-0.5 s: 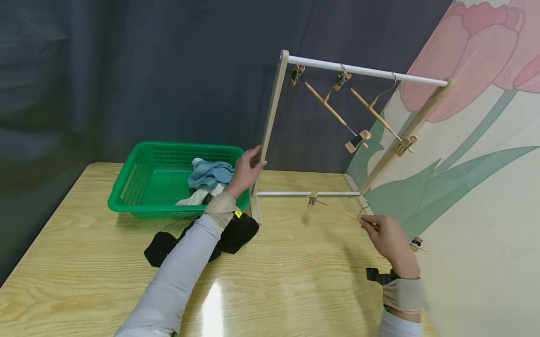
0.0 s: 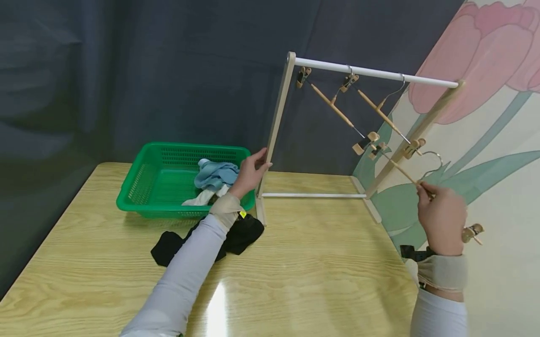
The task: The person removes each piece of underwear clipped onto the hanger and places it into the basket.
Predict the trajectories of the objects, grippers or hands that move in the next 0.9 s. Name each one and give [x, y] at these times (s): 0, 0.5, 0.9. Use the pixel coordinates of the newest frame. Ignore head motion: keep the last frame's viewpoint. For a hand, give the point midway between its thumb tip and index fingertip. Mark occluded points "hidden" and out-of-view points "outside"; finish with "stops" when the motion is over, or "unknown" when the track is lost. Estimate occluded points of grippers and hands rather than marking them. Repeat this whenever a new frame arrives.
wooden clip hanger: [422, 187] [438, 129] [427, 114]
right hand: [427, 184] [444, 126] [433, 108]

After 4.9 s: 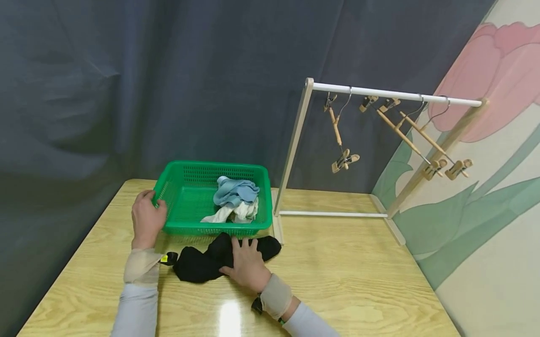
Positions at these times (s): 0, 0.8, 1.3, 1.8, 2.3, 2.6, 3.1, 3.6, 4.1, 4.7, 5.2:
black socks: [224, 257] [228, 264] [225, 264] [233, 264] [229, 264] [229, 266] [237, 236] [221, 187] [224, 190] [230, 198] [228, 198]
right hand: [233, 252] [240, 253] [233, 254] [238, 254] [240, 251] [240, 254] [251, 220] [240, 175] [236, 178] [240, 184] [242, 186]

